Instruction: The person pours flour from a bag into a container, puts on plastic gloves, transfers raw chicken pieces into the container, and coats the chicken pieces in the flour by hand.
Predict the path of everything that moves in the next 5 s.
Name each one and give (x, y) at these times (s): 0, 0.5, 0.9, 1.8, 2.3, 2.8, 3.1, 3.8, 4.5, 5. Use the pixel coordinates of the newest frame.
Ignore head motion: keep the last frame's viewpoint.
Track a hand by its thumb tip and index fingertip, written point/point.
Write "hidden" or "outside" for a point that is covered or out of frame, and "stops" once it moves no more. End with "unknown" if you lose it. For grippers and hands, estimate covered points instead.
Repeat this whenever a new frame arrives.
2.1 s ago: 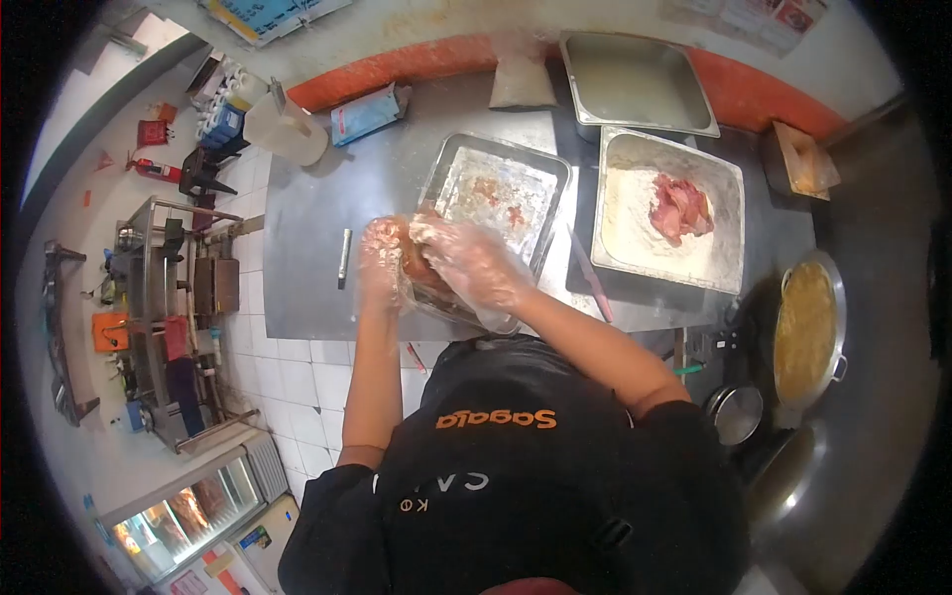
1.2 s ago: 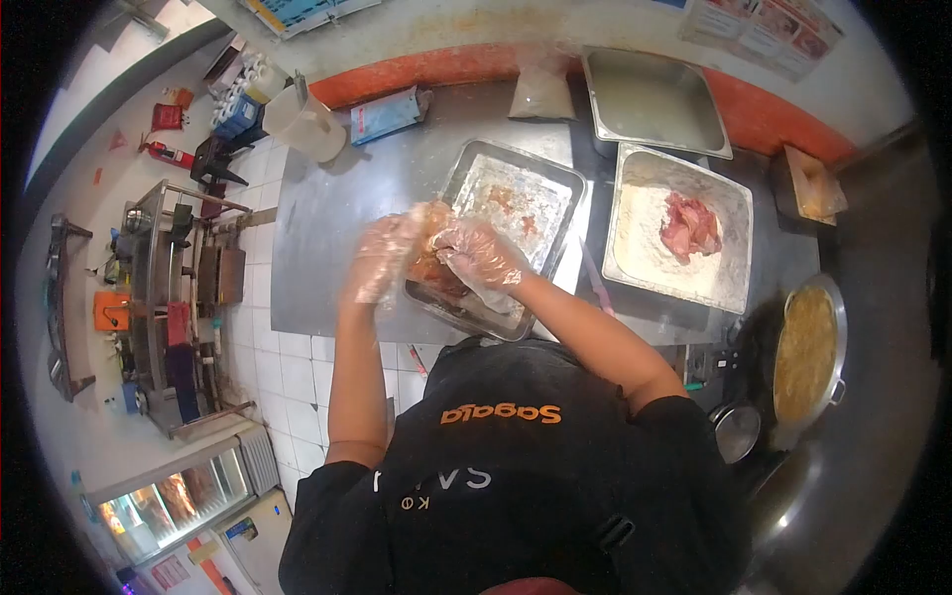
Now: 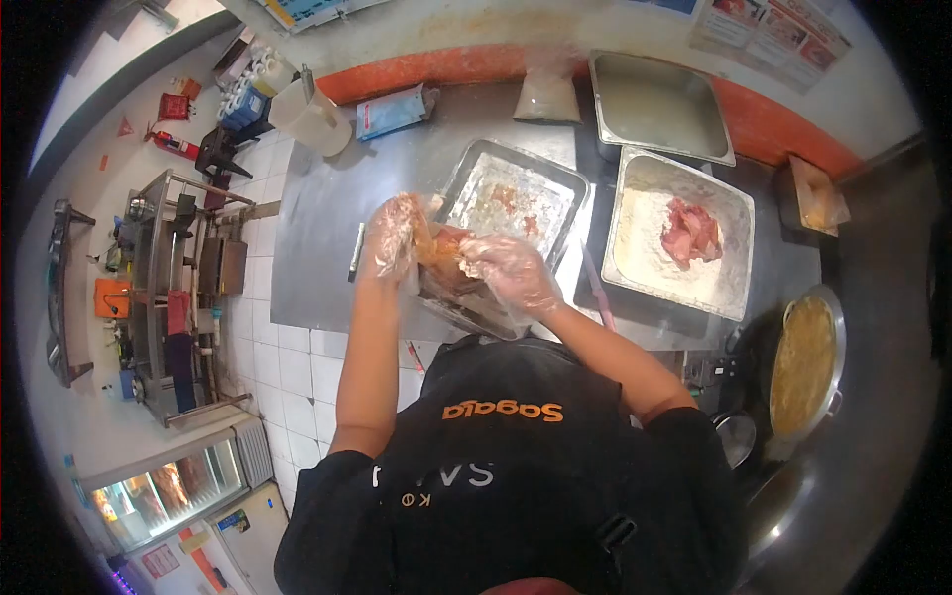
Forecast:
clear plastic chicken bag: (445, 262) (465, 275) (630, 202) (739, 200) (710, 186) (723, 185) (721, 188) (747, 198) (743, 211) (758, 217)
left hand: (402, 204)/(407, 201) (433, 221)/(433, 216) (570, 262)/(574, 220) (660, 193)/(662, 191) (644, 197)/(644, 189) (706, 184)/(702, 155) (717, 161)/(714, 157) (762, 154)/(754, 155) (752, 170)/(735, 168) (775, 189)/(782, 168)
right hand: (479, 272)/(470, 261) (488, 271)/(471, 273) (675, 189)/(640, 158) (801, 197)/(789, 179) (774, 165)/(765, 169) (769, 150)/(762, 156) (761, 150)/(748, 155) (780, 179)/(766, 169) (729, 214)/(731, 192) (757, 204)/(758, 199)

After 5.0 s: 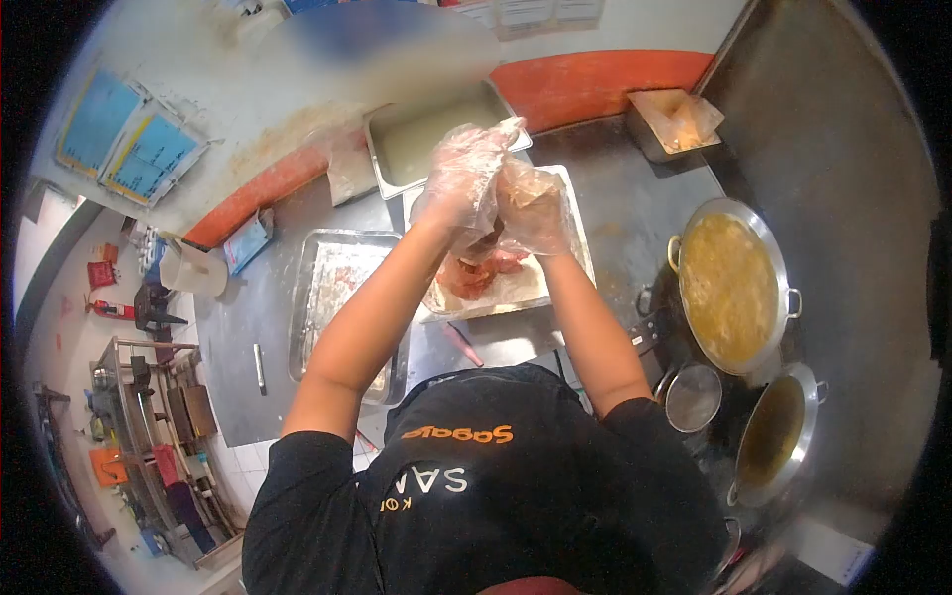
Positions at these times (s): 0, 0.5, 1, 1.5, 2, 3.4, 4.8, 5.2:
clear plastic chicken bag: (503, 196) (491, 191) (495, 189) (493, 191) (498, 190) (522, 174) (154, 409) (184, 390)
left hand: (502, 158)/(507, 130) (494, 234)/(482, 198) (486, 220)/(487, 203) (468, 209)/(467, 203) (488, 199)/(475, 197) (461, 206)/(460, 200) (150, 432)/(151, 430) (175, 397)/(177, 397)
right hand: (498, 184)/(499, 178) (503, 160)/(514, 148) (499, 163)/(512, 151) (503, 161)/(503, 154) (479, 202)/(480, 178) (528, 180)/(530, 162) (375, 242)/(375, 230) (266, 325)/(274, 308)

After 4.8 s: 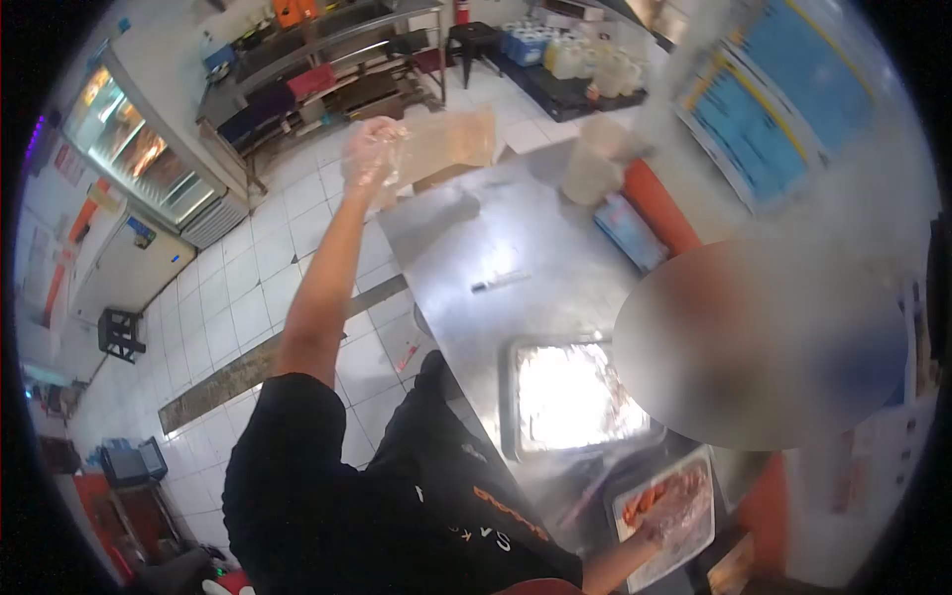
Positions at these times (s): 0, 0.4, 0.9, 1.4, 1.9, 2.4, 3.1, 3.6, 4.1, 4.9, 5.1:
clear plastic chicken bag: (439, 144) (439, 150) (456, 153) hidden hidden hidden hidden hidden hidden hidden hidden
shallow metal tray: (580, 396) (580, 396) (580, 396) (580, 396) (594, 400) (610, 435) (617, 429) stops
left hand: (396, 130)/(397, 128) (426, 135)/(425, 136) (443, 143)/(440, 131) (611, 340)/(603, 260) (564, 481)/(575, 465) (629, 506)/(651, 500) (680, 506)/(679, 507) (683, 502)/(679, 499) (657, 491)/(656, 483) (649, 516)/(645, 504) (649, 510)/(635, 508)
right hand: (699, 498)/(702, 483) (639, 419)/(651, 418) (595, 359)/(607, 365) (574, 375)/(612, 364) (664, 550)/(672, 541) (662, 529)/(666, 528) (680, 521)/(672, 522) (691, 509)/(683, 508) (680, 533)/(674, 535) (687, 524)/(681, 520) (687, 519)/(677, 516)

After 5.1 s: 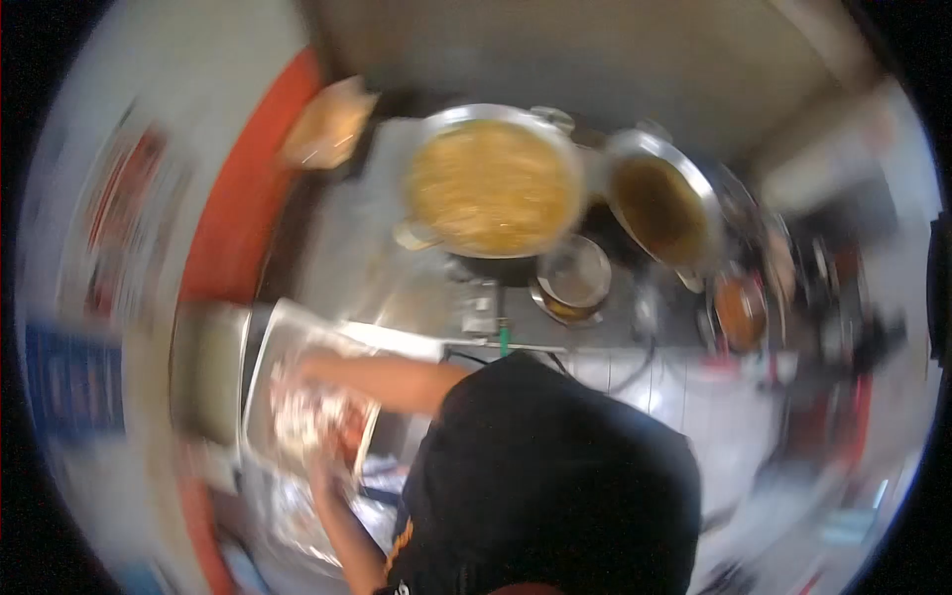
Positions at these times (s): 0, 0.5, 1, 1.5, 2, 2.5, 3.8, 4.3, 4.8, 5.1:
left hand: (320, 434)/(335, 433) (344, 384)/(360, 379) (317, 431)/(329, 417) (299, 454)/(303, 452) (297, 435)/(303, 422) (308, 439)/(316, 433) (294, 436)/(293, 420) (308, 435)/(315, 422) (289, 453)/(292, 442) (302, 437)/(288, 427)
right hand: (286, 390)/(299, 381) (298, 391)/(306, 384) (321, 399)/(316, 402) (283, 383)/(298, 362) (306, 400)/(310, 379) (352, 423)/(361, 413) (301, 406)/(306, 397) (311, 403)/(320, 392) (293, 389)/(299, 374) (278, 394)/(286, 394)

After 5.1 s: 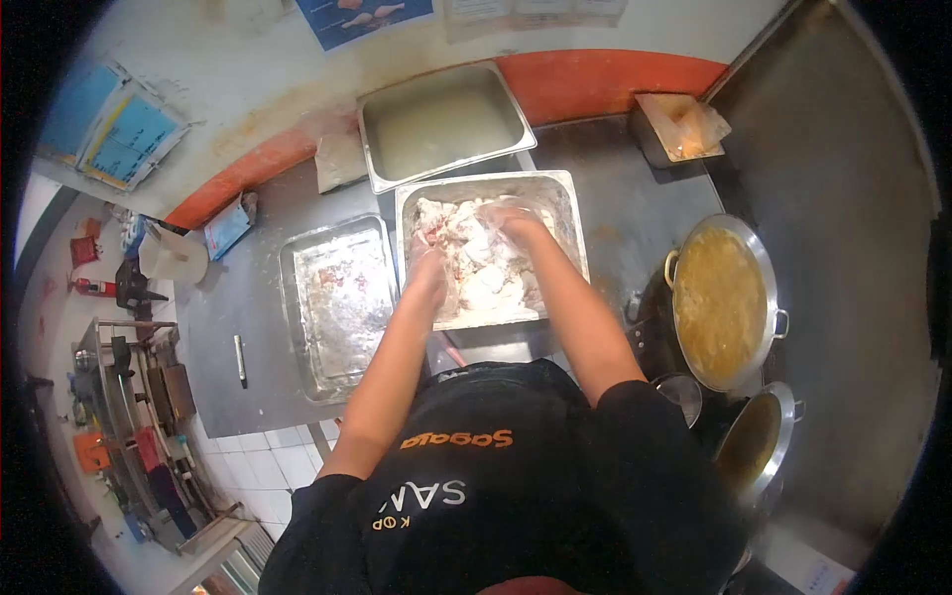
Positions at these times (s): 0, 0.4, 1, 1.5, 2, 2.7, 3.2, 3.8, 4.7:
left hand: (445, 248)/(443, 228) (442, 233)/(453, 226) (454, 250)/(463, 250) (450, 267)/(458, 262) (443, 259)/(453, 251) (441, 254)/(463, 256) (437, 235)/(446, 234) (445, 276)/(450, 274) (450, 260)/(461, 255)
right hand: (480, 206)/(478, 213) (473, 218)/(479, 221) (492, 252)/(512, 239) (492, 215)/(492, 222) (481, 240)/(495, 227) (508, 244)/(516, 237) (488, 215)/(501, 210) (512, 264)/(529, 266) (494, 223)/(508, 219)

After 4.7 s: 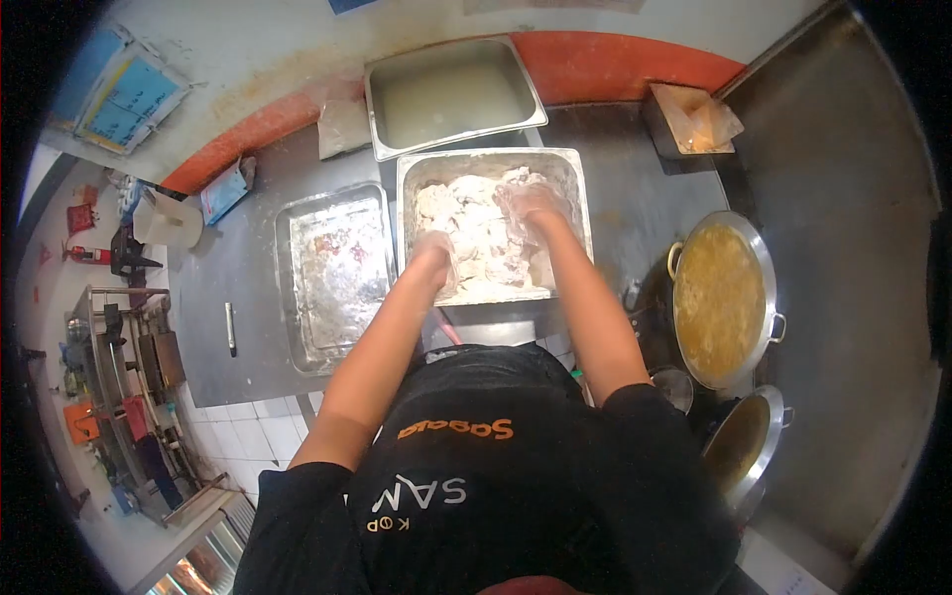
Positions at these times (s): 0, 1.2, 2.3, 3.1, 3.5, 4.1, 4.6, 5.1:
pile of chicken pieces: (479, 232) (478, 221) (482, 225) (481, 227) (483, 233) (460, 239) stops
flour-coated chicken piece: hidden hidden hidden (432, 201) (432, 202) (396, 225) (343, 291) (318, 294)
flour-coated chicken piece: hidden hidden hidden (508, 194) (508, 201) (472, 201) (404, 228) (463, 195)
left hand: (450, 234)/(462, 229) (451, 225)/(463, 219) (438, 232)/(443, 234) (447, 230)/(445, 214) (455, 230)/(448, 210) (413, 240)/(398, 216) (332, 299)/(321, 282) (441, 204)/(431, 194)
right hand: (498, 198)/(513, 196) (505, 220)/(508, 207) (522, 215)/(520, 192) (503, 216)/(509, 201) (506, 214)/(520, 206) (466, 219)/(468, 202) (403, 246)/(393, 232) (482, 184)/(492, 186)

